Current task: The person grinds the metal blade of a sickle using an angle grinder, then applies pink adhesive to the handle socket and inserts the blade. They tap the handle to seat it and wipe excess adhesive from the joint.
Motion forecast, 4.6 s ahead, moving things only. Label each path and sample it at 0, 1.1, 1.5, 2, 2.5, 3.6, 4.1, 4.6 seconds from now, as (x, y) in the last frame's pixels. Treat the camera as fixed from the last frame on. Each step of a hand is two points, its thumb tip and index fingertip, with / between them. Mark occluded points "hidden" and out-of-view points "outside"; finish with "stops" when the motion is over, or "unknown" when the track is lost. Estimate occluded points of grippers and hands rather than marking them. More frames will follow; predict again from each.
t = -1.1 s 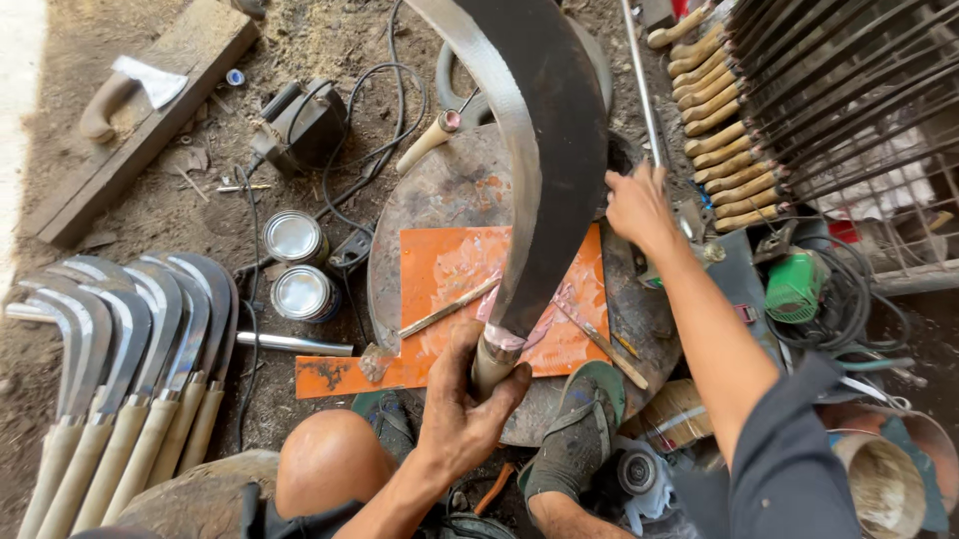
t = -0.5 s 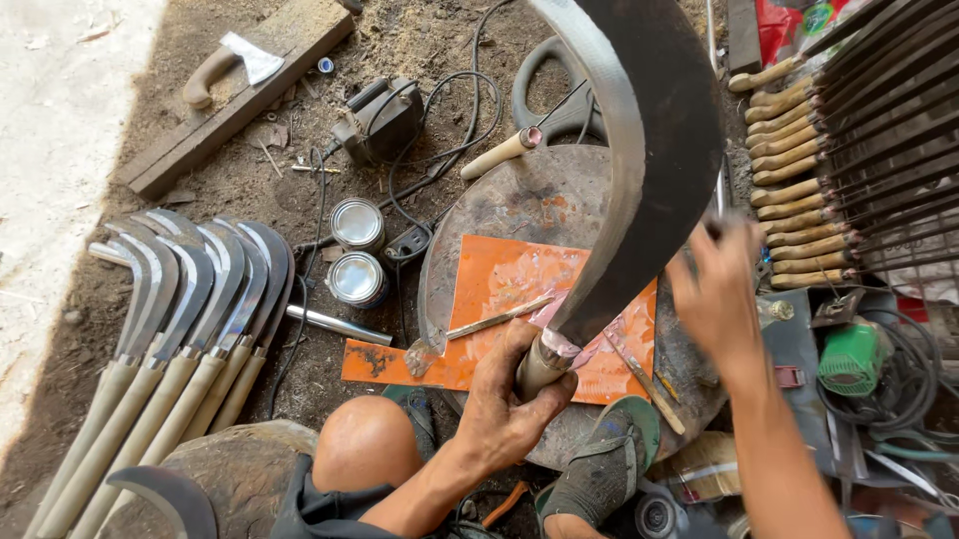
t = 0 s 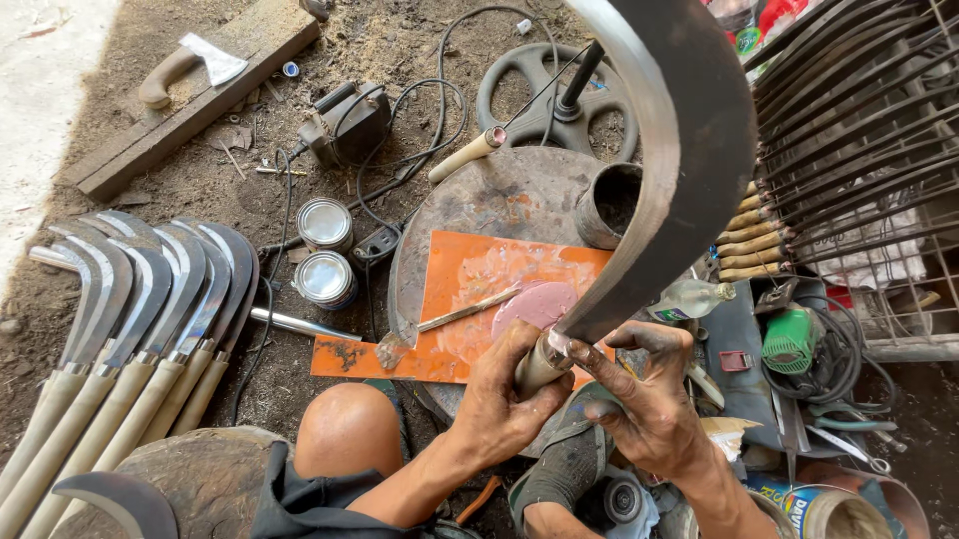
curved sickle with wooden handle: (647, 269) (686, 266) (670, 267) (625, 265) (626, 271) (602, 293) (577, 255) (566, 240)
left hand: (561, 381)/(559, 345) (575, 383)/(564, 344) (575, 384)/(562, 347) (578, 380)/(563, 353) (575, 376)/(565, 347) (571, 405)/(571, 376) (606, 310)/(591, 278) (538, 204)/(579, 214)
right hand: (579, 413)/(577, 349) (604, 421)/(596, 338) (600, 424)/(592, 347) (602, 447)/(608, 353) (552, 457)/(603, 357) (567, 437)/(597, 359) (535, 471)/(540, 382) (575, 467)/(554, 403)

